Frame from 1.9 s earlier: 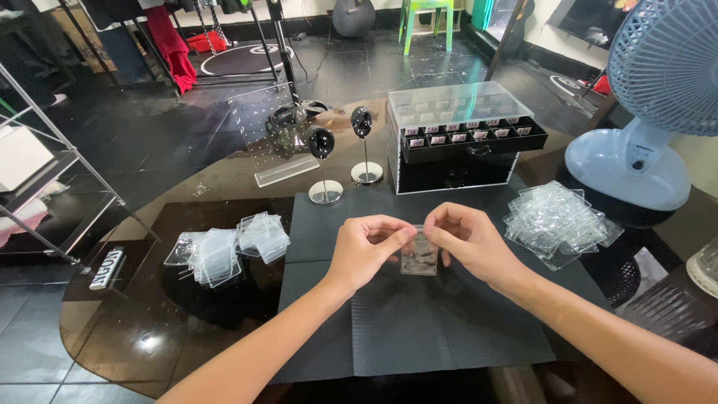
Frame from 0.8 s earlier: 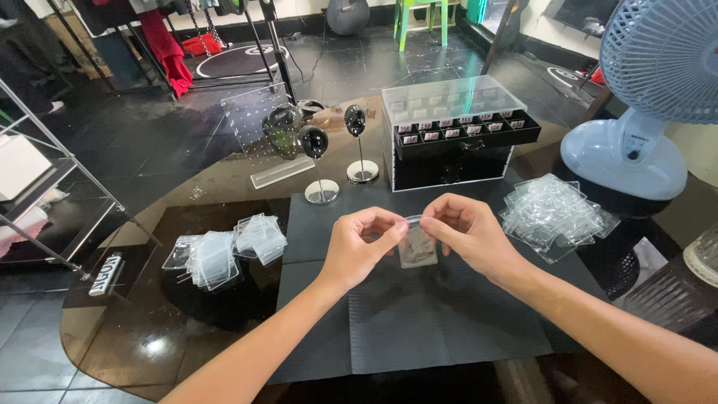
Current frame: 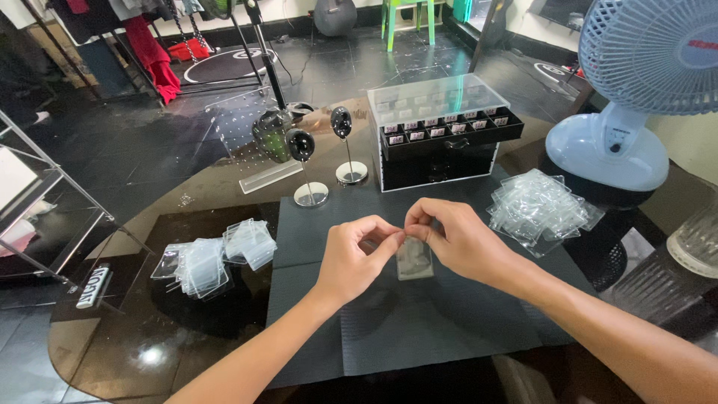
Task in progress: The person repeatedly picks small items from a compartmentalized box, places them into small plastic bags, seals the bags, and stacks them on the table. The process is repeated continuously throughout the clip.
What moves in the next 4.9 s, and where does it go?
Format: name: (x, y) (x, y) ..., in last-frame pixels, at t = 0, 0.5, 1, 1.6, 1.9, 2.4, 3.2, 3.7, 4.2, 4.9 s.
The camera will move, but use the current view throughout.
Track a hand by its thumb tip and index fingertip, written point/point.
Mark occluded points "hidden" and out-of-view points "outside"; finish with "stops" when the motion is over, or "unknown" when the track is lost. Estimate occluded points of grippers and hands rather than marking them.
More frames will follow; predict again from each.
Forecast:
small clear zip bag: (414, 256) (477, 227) (522, 192) hidden hidden hidden hidden hidden hidden hidden
small clear zip bag: hidden hidden hidden (282, 217) (255, 215) (237, 218) (389, 227) (396, 215) (395, 224) (404, 243)
small clear zip bag: hidden hidden hidden hidden hidden hidden (383, 218) (328, 180) hidden hidden
left hand: (403, 238)/(405, 237) (364, 206)/(372, 189) (228, 224)/(241, 226) (277, 214)/(286, 200) (256, 220)/(254, 202) (237, 224)/(241, 216) (378, 219)/(387, 218) (308, 177)/(320, 178) (244, 230)/(246, 211) (407, 226)/(408, 228)
right hand: (411, 229)/(411, 231) (479, 203)/(476, 214) (527, 185)/(532, 176) (449, 222)/(451, 225) (437, 248)/(425, 242) (437, 247)/(427, 239) (406, 241)/(396, 235) (421, 224)/(421, 228) (418, 223)/(413, 224) (422, 225)/(412, 237)

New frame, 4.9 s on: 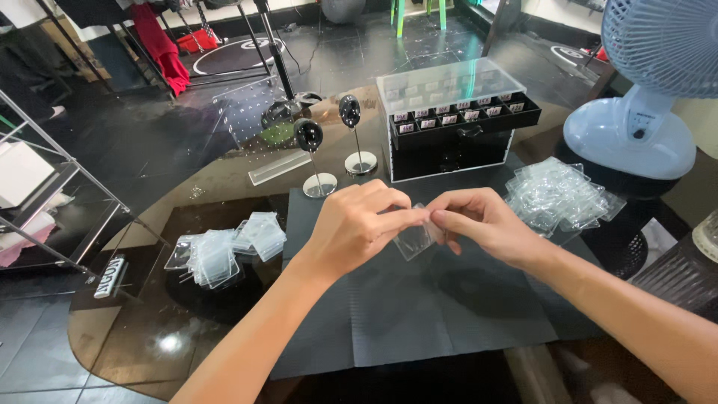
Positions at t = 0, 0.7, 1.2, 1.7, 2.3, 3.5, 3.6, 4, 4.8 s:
small clear zip bag: (414, 233) (419, 240) (408, 238) (410, 226) (409, 227) (404, 227) (403, 225) (393, 223) (413, 229)
left hand: (417, 216)/(418, 217) (418, 222)/(402, 228) (420, 219)/(410, 221) (424, 239)/(423, 206) (420, 233)/(419, 211) (416, 231)/(414, 210) (415, 228)/(413, 209) (404, 226)/(408, 212) (426, 234)/(407, 213)
right hand: (433, 214)/(423, 227) (423, 241)/(415, 242) (426, 236)/(416, 233) (429, 227)/(426, 234) (485, 141)/(480, 142) (477, 118)/(478, 119) (476, 116)/(477, 118) (470, 111)/(474, 117) (437, 190)/(424, 197)

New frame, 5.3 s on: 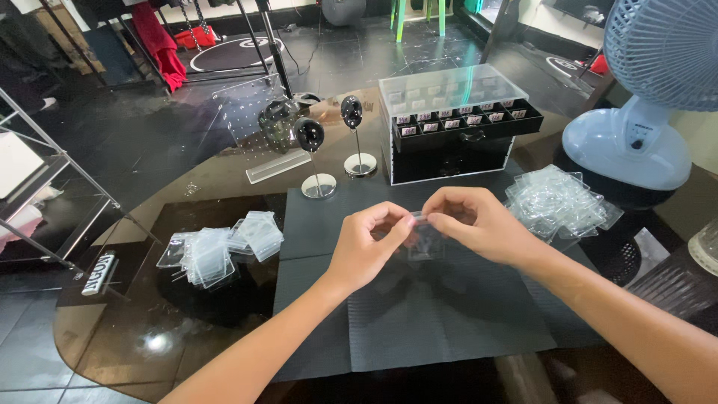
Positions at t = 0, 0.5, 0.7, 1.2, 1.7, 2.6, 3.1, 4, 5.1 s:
small clear zip bag: (423, 237) (427, 246) (423, 247) (412, 244) (414, 244) (414, 236) (423, 232) (555, 191) hidden
left hand: (414, 218)/(415, 228) (417, 226)/(418, 237) (416, 227)/(414, 237) (415, 227)/(413, 228) (416, 226)/(416, 225) (411, 217)/(410, 218) (398, 210)/(407, 217) (236, 236)/(235, 226) (412, 228)/(415, 209)
right hand: (430, 218)/(420, 219) (421, 228)/(419, 228) (419, 229)/(416, 229) (425, 222)/(422, 228) (422, 225)/(420, 227) (428, 216)/(426, 220) (436, 212)/(430, 210) (553, 186)/(563, 171) (427, 233)/(421, 236)

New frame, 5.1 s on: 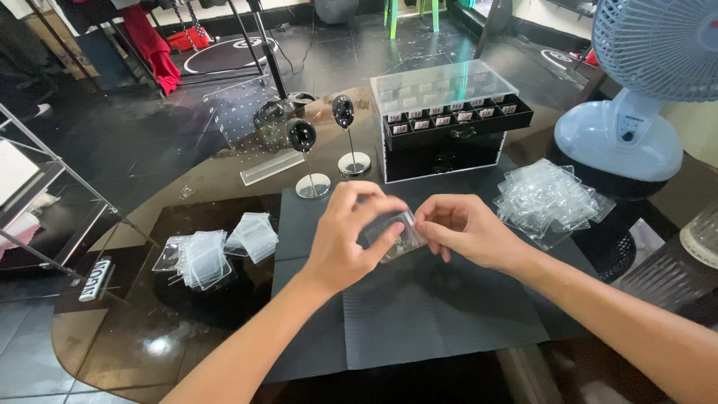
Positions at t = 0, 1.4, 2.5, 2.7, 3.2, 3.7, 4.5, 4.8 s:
small clear zip bag: (393, 235) (404, 232) (399, 228) (395, 228) (401, 229) (394, 226) (402, 232) (407, 240)
left hand: (402, 224)/(405, 206) (417, 248)/(412, 217) (409, 231)/(397, 228) (407, 231)/(396, 227) (406, 230)/(399, 227) (404, 229)/(396, 228) (412, 232)/(397, 224) (415, 235)/(397, 211)
right hand: (418, 229)/(413, 232) (420, 234)/(415, 241) (481, 113)/(480, 107) (468, 119)/(470, 120) (463, 124)/(464, 119) (461, 104)/(468, 108) (422, 208)/(408, 200) (412, 225)/(399, 214)

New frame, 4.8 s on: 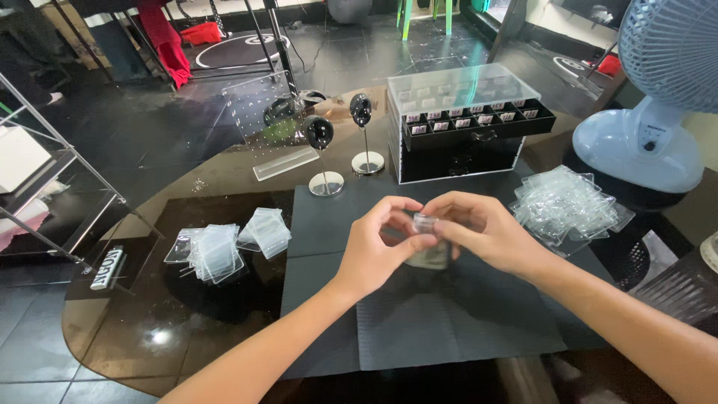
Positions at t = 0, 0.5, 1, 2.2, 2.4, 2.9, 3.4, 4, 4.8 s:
small clear zip bag: (427, 242) (434, 246) (437, 243) (421, 241) (419, 242) (421, 246) (429, 233) (464, 218) hidden
left hand: (437, 238)/(418, 212) (425, 228)/(423, 229) (426, 230)/(424, 230) (425, 229)/(423, 226) (424, 229)/(421, 229) (429, 232)/(424, 231) (420, 219)/(423, 220) (381, 196)/(379, 210) (267, 230)/(260, 227)
right hand: (433, 228)/(419, 216) (432, 234)/(429, 230) (433, 230)/(431, 228) (434, 227)/(429, 228) (433, 228)/(428, 228) (434, 230)/(429, 231) (441, 217)/(440, 219) (468, 199)/(465, 204) (544, 162)/(545, 177)

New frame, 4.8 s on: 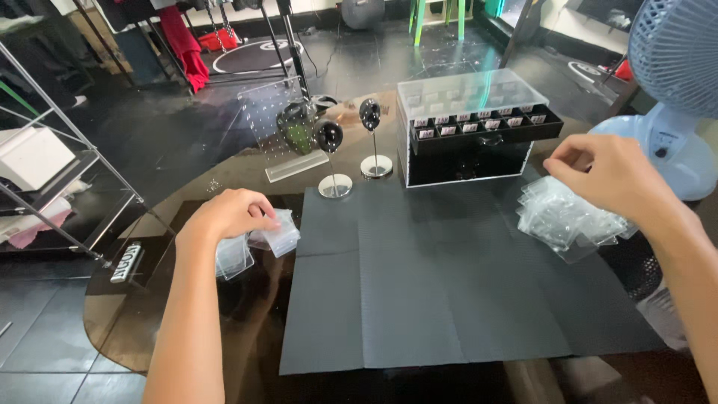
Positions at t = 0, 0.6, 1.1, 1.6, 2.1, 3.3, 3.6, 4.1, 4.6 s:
small clear zip bag: (273, 223) (276, 222) (277, 222) (282, 199) (436, 213) (428, 250) (428, 254) (427, 226) (420, 224)
left hand: (278, 227)/(271, 224) (272, 227)/(276, 214) (277, 230)/(277, 214) (278, 178)/(278, 182) (436, 220)/(422, 197) (443, 239)/(428, 234) (451, 245)/(438, 246) (448, 237)/(446, 212) (436, 228)/(434, 219)
right hand: (551, 164)/(552, 178) (515, 184)/(518, 195) (510, 193)/(512, 201) (490, 197)/(494, 207) (455, 213)/(452, 216) (442, 246)/(432, 241) (444, 246)/(437, 253) (450, 228)/(447, 237) (505, 166)/(496, 159)

